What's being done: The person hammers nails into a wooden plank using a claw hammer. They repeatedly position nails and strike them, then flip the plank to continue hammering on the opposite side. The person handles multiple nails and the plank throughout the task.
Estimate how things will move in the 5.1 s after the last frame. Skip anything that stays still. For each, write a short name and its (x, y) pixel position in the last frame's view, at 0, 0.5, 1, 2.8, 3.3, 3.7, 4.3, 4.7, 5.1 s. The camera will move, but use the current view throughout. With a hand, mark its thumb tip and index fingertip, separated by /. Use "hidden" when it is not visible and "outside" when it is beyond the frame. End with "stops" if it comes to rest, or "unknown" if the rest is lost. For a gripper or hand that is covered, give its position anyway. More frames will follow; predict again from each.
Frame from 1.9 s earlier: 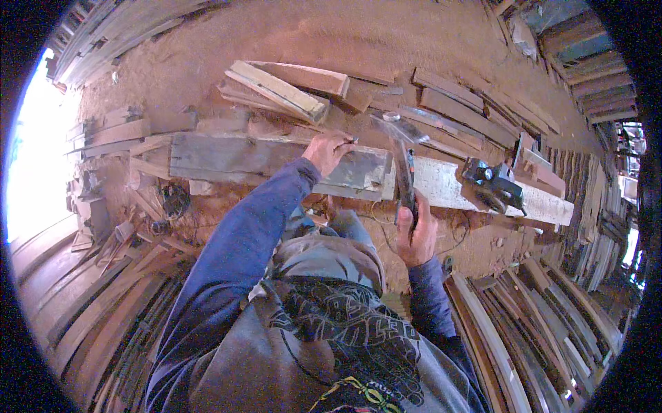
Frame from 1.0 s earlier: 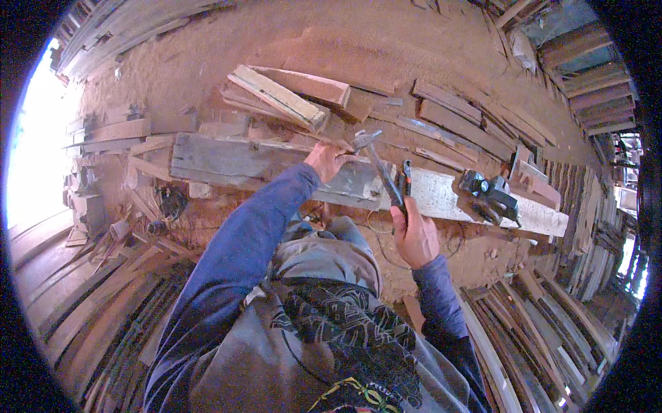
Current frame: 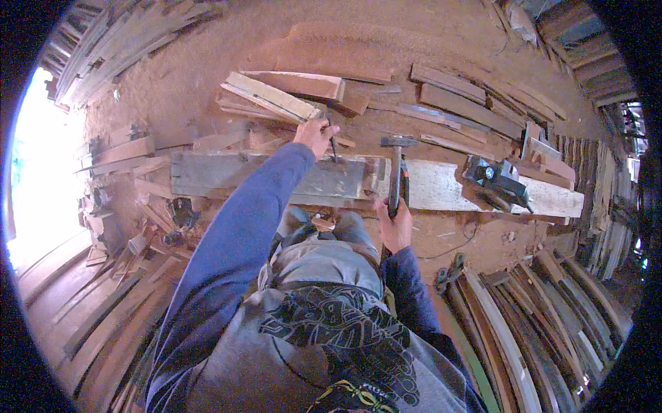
hammer with dark wooden handle: (395, 184) (394, 181) (439, 182) (389, 177) (393, 174) (396, 178) stops
long metal nail punch: (332, 140) (336, 156) (342, 154) (327, 151) (302, 145) (323, 166) (311, 168) (301, 169) (292, 171)
weathered gray wooden plank: (273, 176) (273, 176) (273, 176) (277, 180) (281, 175) (285, 178) stops
left hand: (335, 128)/(331, 131) (342, 160)/(344, 155) (344, 160)/(343, 154) (323, 121)/(316, 128) (306, 139)/(307, 145) (328, 176)/(332, 166) (330, 172)/(335, 167) (284, 176)/(291, 165) (326, 181)/(336, 172)
right hand: (379, 204)/(386, 205) (392, 214)/(398, 205) (407, 221)/(417, 209) (358, 182)/(383, 180) (360, 180)/(381, 183) (358, 187)/(382, 182) (356, 191)/(386, 186) (357, 188)/(385, 186) (361, 188)/(389, 181)

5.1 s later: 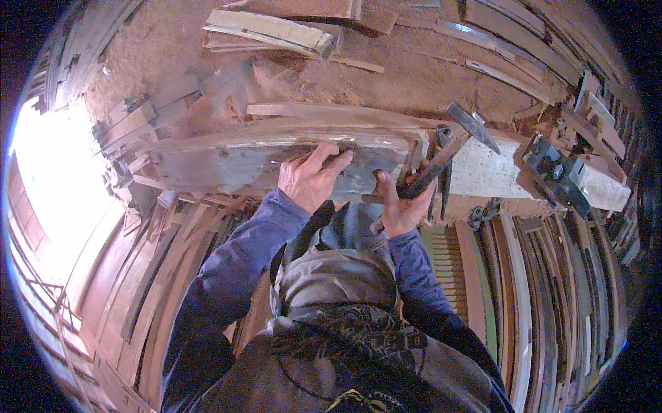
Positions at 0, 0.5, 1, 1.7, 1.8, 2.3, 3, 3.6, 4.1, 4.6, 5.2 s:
hammer with dark wooden handle: (437, 165) (434, 159) (435, 160) (438, 157) (438, 157) (425, 259) (427, 256) (413, 274) (392, 244) (456, 322) (388, 242)
long metal nail punch: (284, 163) hidden hidden (325, 139) (323, 127) (341, 114) (364, 129) (381, 142) (385, 149) stops
weathered gray wooden plank: (286, 165) (288, 161) (283, 161) (280, 155) stops
left hand: (335, 169)/(347, 156) (338, 160)/(343, 145) (236, 129)/(234, 124) (323, 134)/(328, 131) (330, 134)/(335, 129) (345, 119)/(348, 113) (362, 143)/(367, 131) (377, 157)/(388, 150) (374, 154)/(387, 158) (362, 150)/(385, 158) (367, 147)/(388, 155)
right hand: (384, 173)/(424, 160) (380, 175)/(424, 165) (379, 173)/(424, 165) (391, 163)/(421, 163) (394, 164)/(425, 164) (393, 243)/(420, 247) (388, 249)/(412, 244) (380, 275)/(397, 261) (360, 270)/(380, 261) (381, 285)/(391, 273) (360, 266)/(382, 263)

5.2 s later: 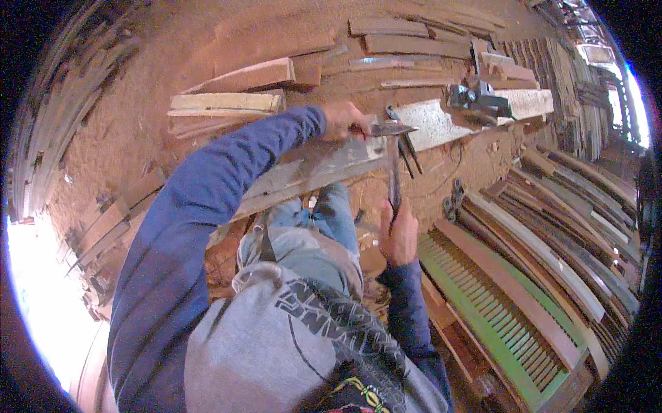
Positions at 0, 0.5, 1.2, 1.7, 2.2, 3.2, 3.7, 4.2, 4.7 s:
hammer with dark wooden handle: (394, 173) (418, 192) (421, 202) (438, 162) (389, 153) (408, 142) (400, 137) stops
long metal nail punch: (359, 129) (370, 137) (365, 143) (352, 124) (355, 127) (361, 124) (362, 131) (342, 145) (343, 155)
weathered gray wooden plank: (277, 176) (277, 176) (277, 176) (277, 176) (277, 176) (283, 173) (283, 167) (288, 163) (286, 162)
left hand: (347, 134)/(363, 134) (375, 141)/(373, 141) (378, 144)/(370, 148) (366, 121)/(363, 128) (369, 125)/(368, 124) (371, 110)/(353, 130) (371, 137)/(348, 149) (375, 175)/(366, 178) (378, 193)/(372, 190)
right hand: (385, 202)/(399, 198) (399, 216)/(393, 223) (408, 221)/(403, 226) (398, 192)/(408, 182) (406, 191)/(416, 180) (391, 156)/(397, 156) (369, 153)/(383, 146) (367, 155)/(381, 155) (370, 152)/(385, 156)

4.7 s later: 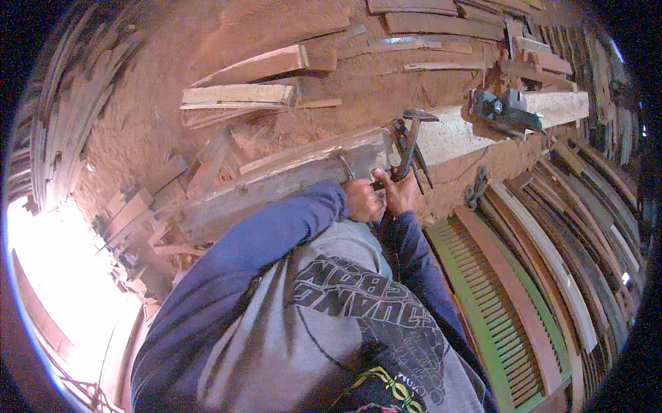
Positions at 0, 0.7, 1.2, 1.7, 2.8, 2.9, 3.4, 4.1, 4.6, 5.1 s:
hammer with dark wooden handle: (408, 154) (407, 154) (427, 177) (419, 204) (427, 205) (382, 186) (387, 142) (383, 142) (385, 141) (390, 184)
long metal nail punch: (349, 170) (323, 137) (337, 137) (347, 147) (345, 143) (343, 144) (340, 130) (333, 133) (328, 135) (336, 150)
weathered gray wooden plank: (290, 181) (289, 188) (281, 191) (281, 191) (281, 191) (281, 191) (285, 188) (289, 186) (287, 186) (278, 181)
left hand: (382, 213)/(377, 208) (326, 136)/(322, 127) (339, 140)/(342, 133) (348, 154)/(353, 145) (348, 148)/(351, 144) (350, 146)/(353, 145) (348, 136)/(336, 133) (337, 133)/(328, 134) (332, 137)/(334, 135) (344, 149)/(349, 145)
right hand: (376, 170)/(394, 172) (377, 168)/(393, 169) (400, 196)/(413, 188) (391, 233)/(400, 216) (386, 230)/(401, 213) (383, 221)/(397, 203) (363, 160)/(382, 154) (357, 162)/(379, 162) (359, 163)/(383, 158) (381, 210)/(390, 197)

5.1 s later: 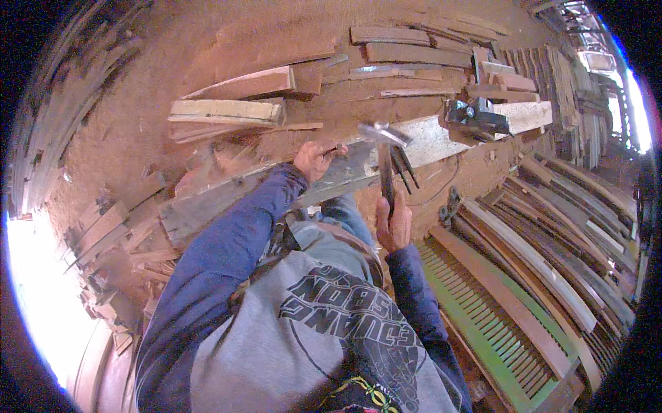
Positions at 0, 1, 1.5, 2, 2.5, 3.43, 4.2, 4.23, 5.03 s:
hammer with dark wooden handle: (386, 173) (415, 159) (457, 197) (417, 143) (394, 152) (386, 167) (385, 164) (385, 163) (391, 156)
long metal nail punch: (331, 151) (347, 140) (349, 139) hidden hidden hidden hidden hidden hidden
weathered gray wooden plank: (273, 192) (273, 192) (273, 192) (273, 192) (266, 191) (266, 195) (275, 207) stops
left hand: (338, 150)/(342, 147) (347, 145)/(351, 140) (348, 146)/(352, 140) (320, 150)/(309, 134) (279, 181)/(265, 168) (333, 179)/(321, 176) (313, 180)/(306, 178) (312, 183)/(306, 180) (294, 162)/(288, 162)
right hand: (379, 197)/(385, 188) (410, 206)/(420, 197) (408, 208)/(417, 198) (396, 161)/(403, 160) (375, 161)/(384, 147) (358, 176)/(370, 172) (351, 176)/(371, 178) (350, 175)/(372, 177) (353, 168)/(373, 169)

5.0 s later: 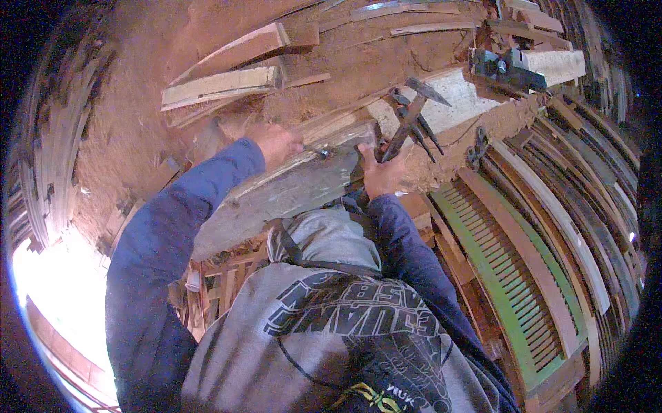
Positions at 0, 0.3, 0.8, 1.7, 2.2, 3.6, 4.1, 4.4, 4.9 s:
hammer with dark wooden handle: (405, 127) (404, 126) (402, 135) (417, 192) (405, 205) (404, 225) (389, 206) (386, 198) (406, 195)
long metal nail punch: hidden (282, 109) (288, 167) (329, 129) (338, 133) (342, 145) stops
left hand: (295, 144)/(289, 142) (272, 119)/(272, 111) (277, 165)/(292, 152) (335, 139)/(337, 135) (345, 144)/(344, 136) (345, 155)/(349, 147) (339, 151)/(350, 144) stops
right hand: (362, 145)/(386, 142) (360, 144)/(383, 140) (374, 152)/(393, 150) (395, 214)/(403, 203) (394, 237)/(398, 224) (385, 254)/(394, 241) (386, 237)/(396, 227) (390, 230)/(401, 217) (397, 233)/(408, 227)

